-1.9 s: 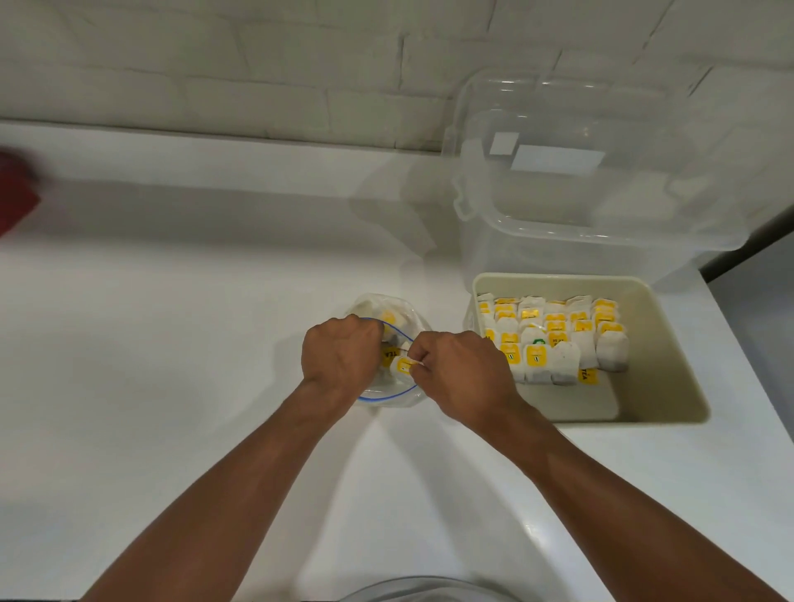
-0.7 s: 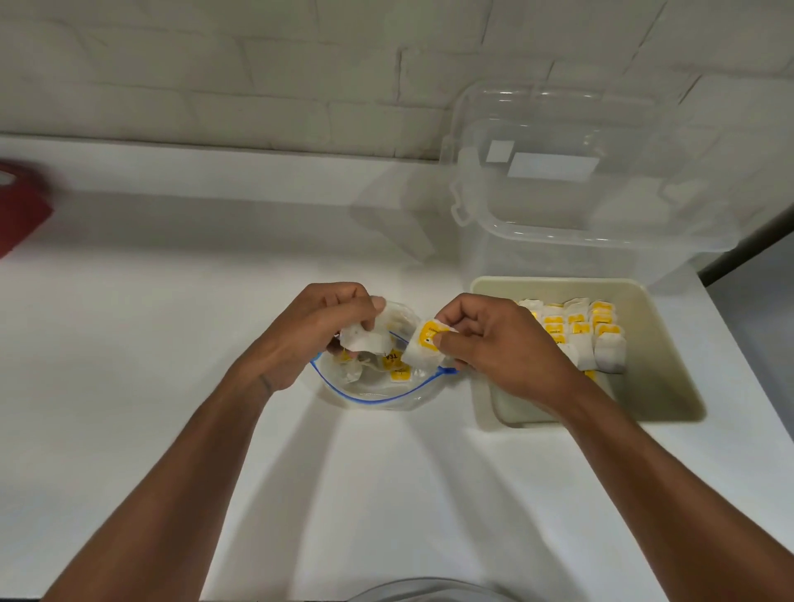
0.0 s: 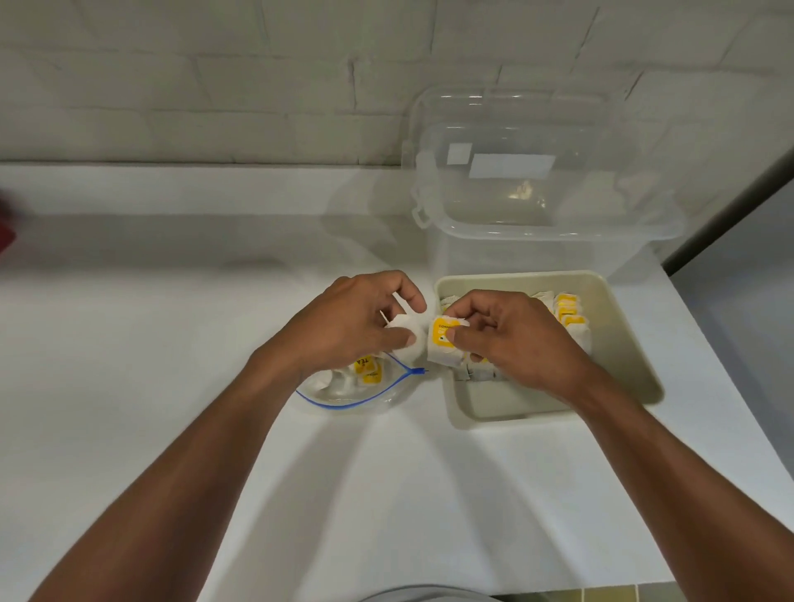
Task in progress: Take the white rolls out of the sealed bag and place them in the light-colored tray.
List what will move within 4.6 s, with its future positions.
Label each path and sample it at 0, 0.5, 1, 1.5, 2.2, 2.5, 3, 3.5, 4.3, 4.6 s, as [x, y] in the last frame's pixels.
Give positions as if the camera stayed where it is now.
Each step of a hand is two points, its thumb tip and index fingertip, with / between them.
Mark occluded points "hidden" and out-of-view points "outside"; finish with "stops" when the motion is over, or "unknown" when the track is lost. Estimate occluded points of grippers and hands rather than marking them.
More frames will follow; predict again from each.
white tea bag with yellow tag: [447, 340] [582, 324] [593, 360] [583, 359] [577, 354] [569, 354] [573, 352] stops
white tea bag: [407, 335] [521, 322] [569, 363] [566, 360] [561, 358] [556, 359] hidden hidden [551, 352] [551, 352]
left hand: [417, 340]/[423, 312] [522, 317]/[532, 312] [570, 360]/[570, 350] [566, 347]/[569, 341] [557, 334]/[557, 324] [558, 349]/[543, 326] [560, 342]/[537, 325] [451, 335]/[431, 330] [340, 359]/[341, 353] [351, 374]/[347, 365]
right hand: [447, 331]/[444, 326] [590, 321]/[592, 313] [597, 345]/[594, 336] [603, 335]/[595, 336] [617, 348]/[610, 339] [609, 365]/[609, 369] [561, 333]/[560, 325] [459, 328]/[461, 323] [381, 354]/[382, 348] [384, 356]/[380, 354]

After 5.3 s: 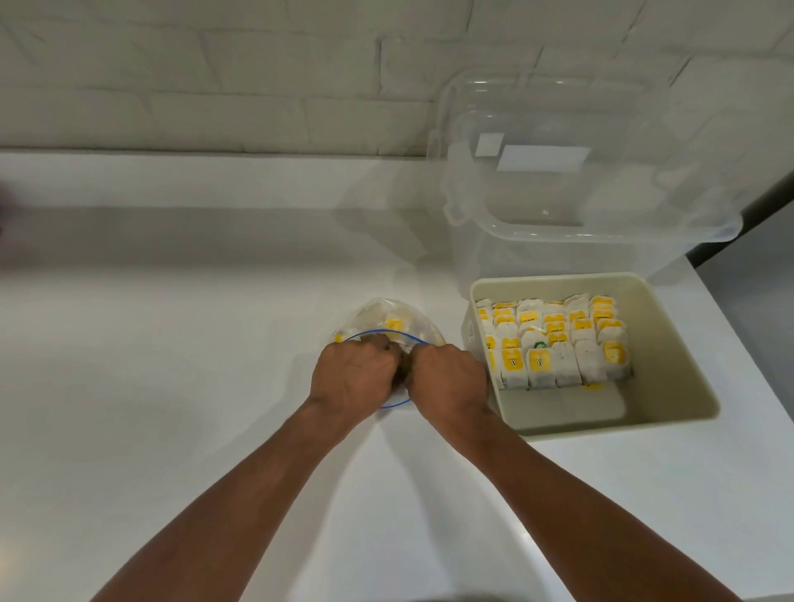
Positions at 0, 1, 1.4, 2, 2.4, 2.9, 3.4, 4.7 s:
white tea bag with yellow tag: [407, 364] [457, 331] [462, 333] [464, 332] [453, 340] [465, 333] [574, 347] [526, 383]
white tea bag with yellow tag: hidden hidden hidden hidden [402, 328] [433, 319] [515, 342] [510, 386]
left hand: [382, 383]/[371, 380] [384, 385]/[392, 383] [374, 388]/[391, 383] [393, 363]/[392, 365] [410, 334]/[414, 306] [446, 321]/[436, 314] [530, 329]/[514, 324] [501, 335]/[493, 336]
right hand: [424, 357]/[417, 359] [451, 325]/[460, 313] [460, 323]/[464, 320] [459, 322]/[465, 318] [450, 330]/[454, 330] [458, 316]/[461, 315] [573, 335]/[580, 337] [526, 378]/[518, 364]

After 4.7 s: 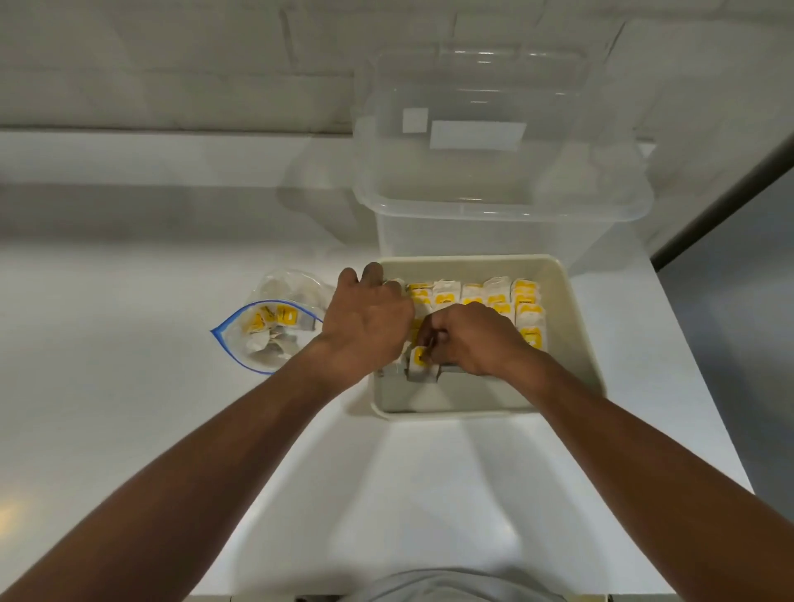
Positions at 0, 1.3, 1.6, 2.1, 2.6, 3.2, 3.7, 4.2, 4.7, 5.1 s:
white tea bag: hidden hidden hidden hidden hidden hidden hidden [270, 356] [280, 352] [271, 333]
white tea bag with yellow tag: hidden hidden hidden hidden hidden hidden hidden [239, 358] [245, 349] [241, 322]
left hand: [393, 314]/[390, 315] [404, 314]/[401, 312] [398, 318]/[396, 310] [401, 302]/[386, 298] [418, 306]/[404, 304] [269, 322]/[280, 311] [262, 343]/[270, 314] [244, 355]/[250, 333] [238, 332]/[242, 332] [238, 316]/[243, 313]
right hand: [424, 359]/[420, 345] [420, 346]/[420, 331] [423, 349]/[436, 337] [393, 369]/[413, 342] [420, 352]/[438, 340] [288, 328]/[294, 321] [295, 346]/[299, 338] [270, 350]/[274, 344] [286, 345]/[285, 347] [278, 326]/[278, 324]

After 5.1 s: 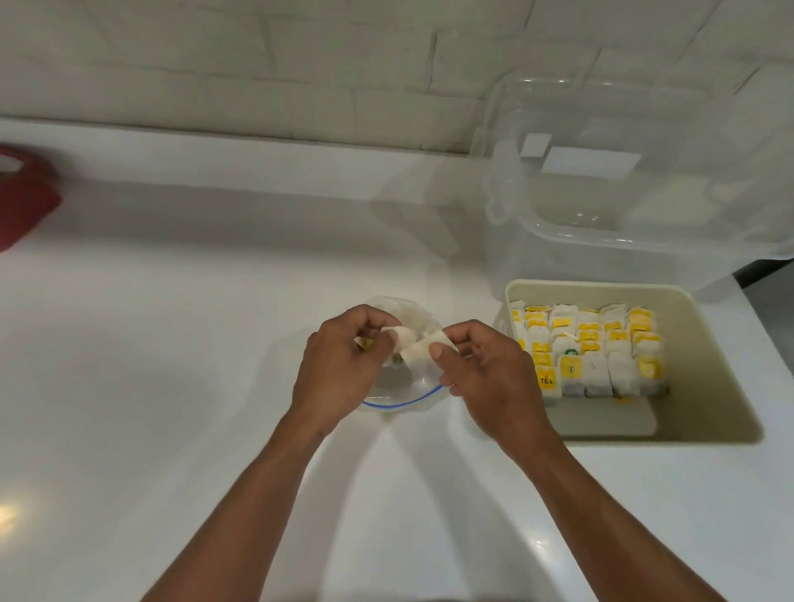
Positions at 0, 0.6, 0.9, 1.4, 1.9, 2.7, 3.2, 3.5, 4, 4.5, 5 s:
white tea bag: [428, 351] [450, 341] [442, 329] [465, 338] [586, 358] [615, 404] [605, 391] stops
white tea bag with yellow tag: [397, 339] [398, 333] [414, 317] [441, 327] [573, 338] [594, 395] [579, 388] [578, 386] stops
left hand: [393, 333]/[400, 330] [414, 328]/[408, 318] [417, 314]/[417, 292] [433, 327]/[446, 309] [564, 328]/[577, 323] [586, 386]/[601, 382] [574, 374]/[586, 367] [571, 370]/[583, 361] [587, 387]/[572, 354] [583, 373]/[569, 347] [585, 350]/[564, 332]
right hand: [436, 345]/[435, 342] [436, 349]/[430, 325] [443, 331]/[451, 298] [469, 335]/[478, 323] [588, 358]/[596, 351] [617, 393]/[623, 387] [608, 373]/[611, 368] [604, 373]/[610, 358] [600, 384]/[620, 363] [601, 378]/[619, 360] [591, 354]/[604, 351]

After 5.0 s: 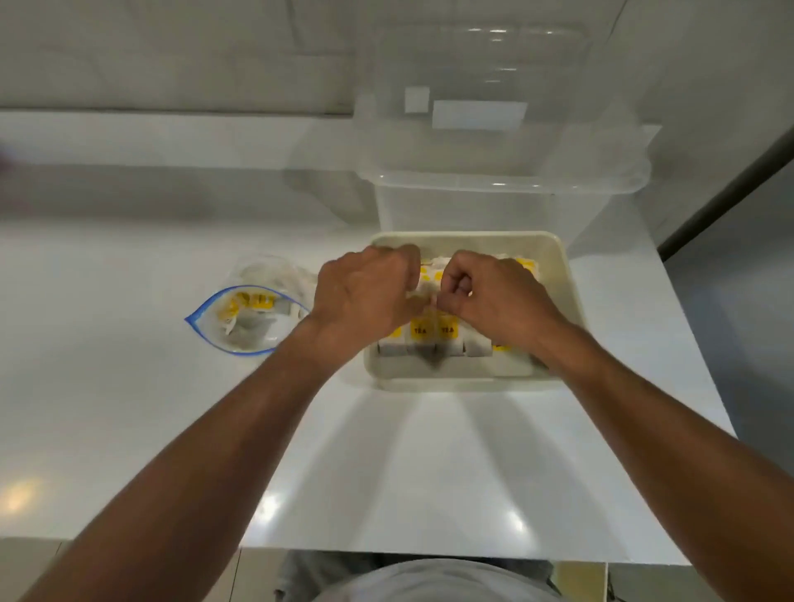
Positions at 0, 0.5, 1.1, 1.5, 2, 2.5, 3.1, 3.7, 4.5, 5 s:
white tea bag with yellow tag: hidden hidden hidden hidden [295, 313] [290, 311] [288, 299] [294, 287] [294, 300] [334, 294]
white tea bag with yellow tag: hidden hidden hidden hidden [279, 308] [268, 309] [266, 288] [262, 289] [234, 292] [283, 280]
left hand: [429, 293]/[408, 276] [255, 325]/[276, 319] [264, 322]/[274, 312] [282, 313]/[282, 311] [273, 309]/[287, 298] [277, 313]/[272, 305] [268, 302]/[270, 290] [267, 296]/[261, 291] [248, 294]/[244, 291] [285, 271]/[302, 266]
right hand: [434, 297]/[448, 293] [274, 323]/[268, 317] [287, 330]/[290, 314] [307, 310]/[314, 304] [301, 309]/[307, 307] [288, 310]/[296, 308] [284, 299]/[289, 289] [279, 297]/[299, 268] [295, 285]/[299, 290] [332, 283]/[334, 283]

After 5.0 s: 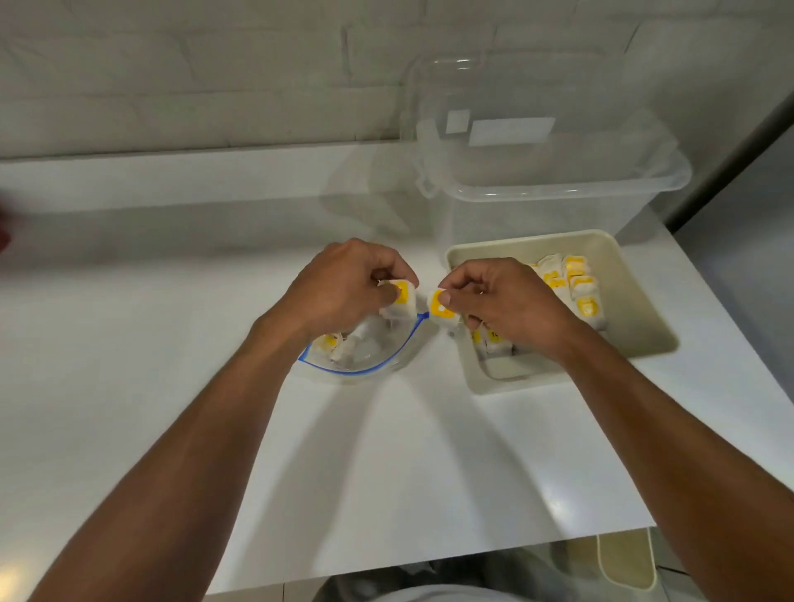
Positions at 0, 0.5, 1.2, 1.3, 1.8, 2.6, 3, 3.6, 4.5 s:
white tea bag with yellow tag: [444, 307] [546, 305] [622, 325] [621, 326] [613, 327] [601, 321] [602, 314] [597, 315] hidden
white tea bag with yellow tag: [398, 299] [510, 300] [588, 323] [590, 327] [583, 330] [575, 327] [577, 325] [577, 325] hidden
left hand: [399, 290]/[416, 283] [505, 296]/[514, 281] [581, 319]/[580, 312] [587, 323]/[587, 316] [579, 316]/[589, 312] [574, 308]/[576, 299] [581, 336]/[567, 329] [589, 330]/[573, 323] [447, 311]/[436, 316]
right hand: [441, 296]/[441, 296] [555, 305]/[547, 290] [626, 312]/[623, 311] [626, 310]/[618, 308] [619, 306]/[609, 305] [627, 306]/[616, 294] [615, 315]/[613, 320] [608, 314]/[600, 313] [481, 312]/[481, 309]

